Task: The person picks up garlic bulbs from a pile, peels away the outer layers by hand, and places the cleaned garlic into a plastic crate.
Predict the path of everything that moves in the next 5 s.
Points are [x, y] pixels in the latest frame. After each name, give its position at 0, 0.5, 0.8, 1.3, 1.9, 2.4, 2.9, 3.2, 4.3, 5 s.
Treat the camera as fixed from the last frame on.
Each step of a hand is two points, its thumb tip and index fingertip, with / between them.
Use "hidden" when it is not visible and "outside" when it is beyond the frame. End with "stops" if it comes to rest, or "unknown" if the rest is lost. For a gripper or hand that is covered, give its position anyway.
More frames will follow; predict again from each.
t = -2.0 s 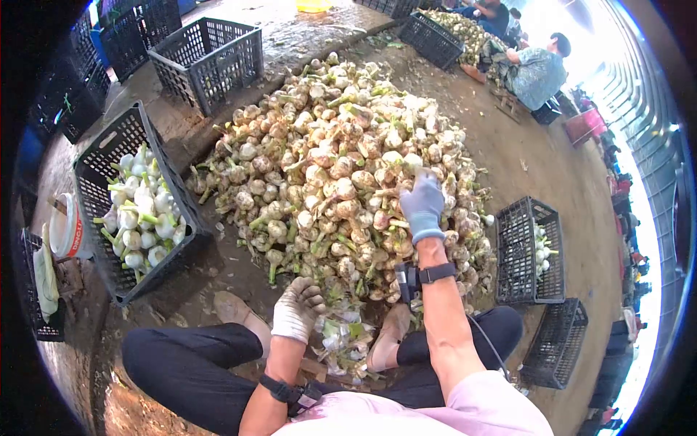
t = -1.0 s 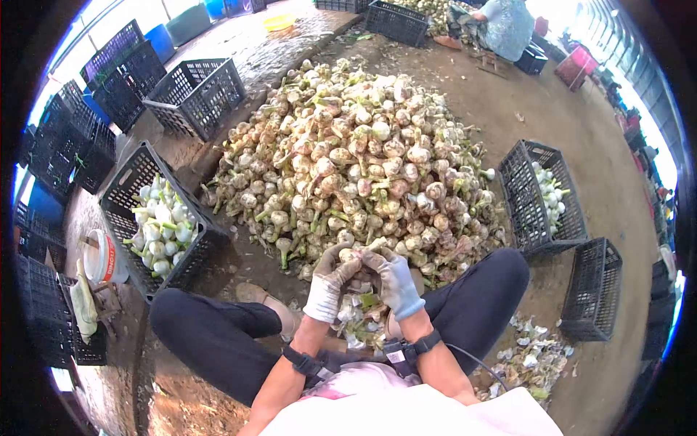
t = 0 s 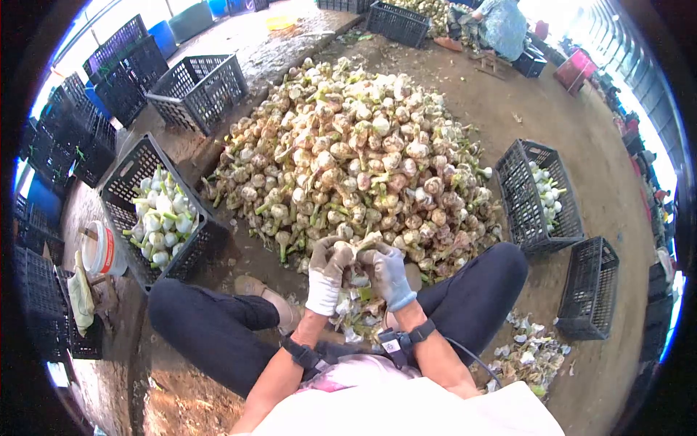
garlic bulb with short green stem: [345, 253] [345, 261] [345, 265] [335, 263] [331, 268] [338, 263] [334, 263] [337, 261] stops
left hand: [340, 245]/[342, 242] [332, 245]/[344, 256] [337, 249]/[342, 251] [330, 245]/[332, 247] [333, 249]/[333, 252] [333, 243]/[338, 247] [329, 245]/[336, 249] [325, 241]/[335, 248] [321, 244]/[333, 247] [323, 240]/[330, 243]
right hand: [363, 256]/[357, 250] [356, 264]/[351, 255] [363, 260]/[357, 257] [363, 257]/[364, 253] [344, 259]/[339, 258] [352, 283]/[349, 274] [342, 261]/[343, 254] [354, 258]/[349, 257] [356, 257]/[352, 249] [349, 264]/[351, 247]

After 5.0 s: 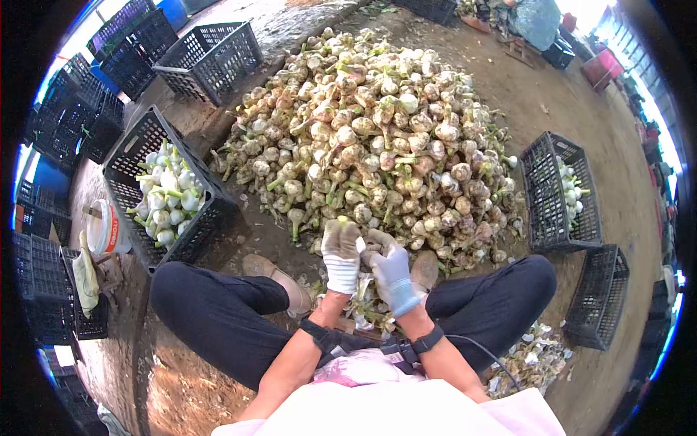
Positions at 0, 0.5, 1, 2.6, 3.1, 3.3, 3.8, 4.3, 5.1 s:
garlic bulb with short green stem: [355, 244] [341, 248] [340, 246] [374, 261] [573, 156] hidden hidden hidden hidden
garlic bulb with thick green stem: hidden hidden hidden hidden hidden hidden [375, 201] [374, 235] [352, 248]
left hand: [342, 227]/[348, 229] [312, 226]/[336, 232] [316, 223]/[337, 230] [368, 226]/[376, 247] [310, 230]/[320, 235] [322, 234]/[331, 238] [325, 228]/[335, 232] [379, 237]/[371, 219] [335, 224]/[354, 237]
right hand: [367, 252]/[370, 233] [364, 261]/[365, 237] [365, 244]/[364, 231] [393, 233]/[375, 239] [573, 169]/[564, 158] [421, 175]/[418, 168] [370, 209]/[382, 193] [394, 228]/[389, 227] [379, 246]/[374, 235]

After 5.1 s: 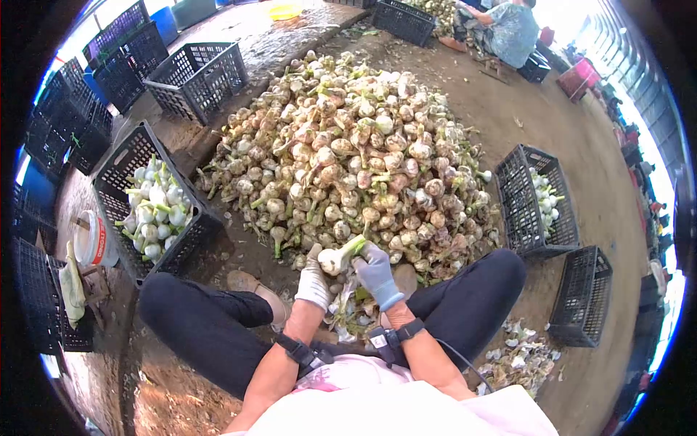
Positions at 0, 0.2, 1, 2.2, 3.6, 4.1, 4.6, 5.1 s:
garlic bulb with thick green stem: [332, 261] [340, 262] [351, 253] [345, 260] [336, 253] [324, 255] hidden hidden
left hand: [315, 238]/[334, 250] [321, 237]/[342, 254] [349, 247]/[345, 241] [356, 256]/[351, 247] [318, 246]/[322, 253] [304, 243]/[311, 249] [263, 227]/[268, 230] [304, 236]/[300, 247]
right hand: [357, 258]/[353, 248] [358, 264]/[352, 255] [369, 257]/[366, 250] [364, 263]/[364, 256] [386, 246]/[381, 231] [351, 274]/[348, 276] [388, 183]/[386, 178] [365, 130]/[359, 123]

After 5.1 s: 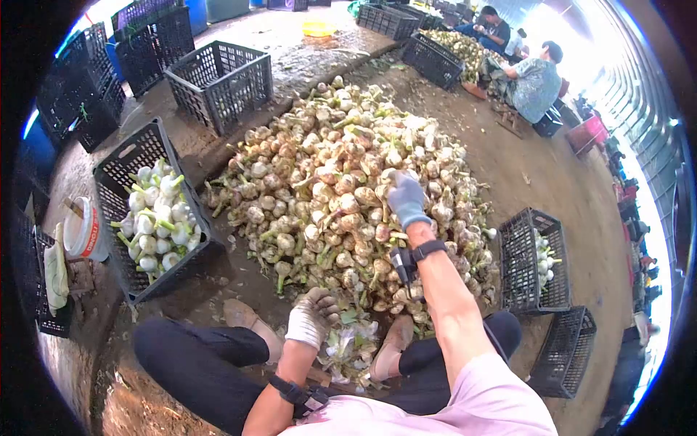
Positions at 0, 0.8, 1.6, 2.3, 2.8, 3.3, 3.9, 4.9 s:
garlic bulb with long green stem: [390, 180] [375, 314] [349, 315] [355, 318] [357, 329] [338, 312] [490, 268] hidden
left hand: [323, 289]/[317, 299] [389, 331]/[379, 304] [341, 297]/[350, 311] [344, 297]/[349, 303] [359, 318]/[360, 315] [326, 297]/[329, 303] [342, 293]/[344, 298] [378, 312]/[379, 292]
right hand: [394, 185]/[389, 175] [393, 310]/[388, 303] [366, 314]/[363, 306] [371, 326]/[365, 319] [371, 319]/[369, 310] [390, 304]/[380, 296] [502, 271]/[494, 264] [393, 299]/[385, 294]

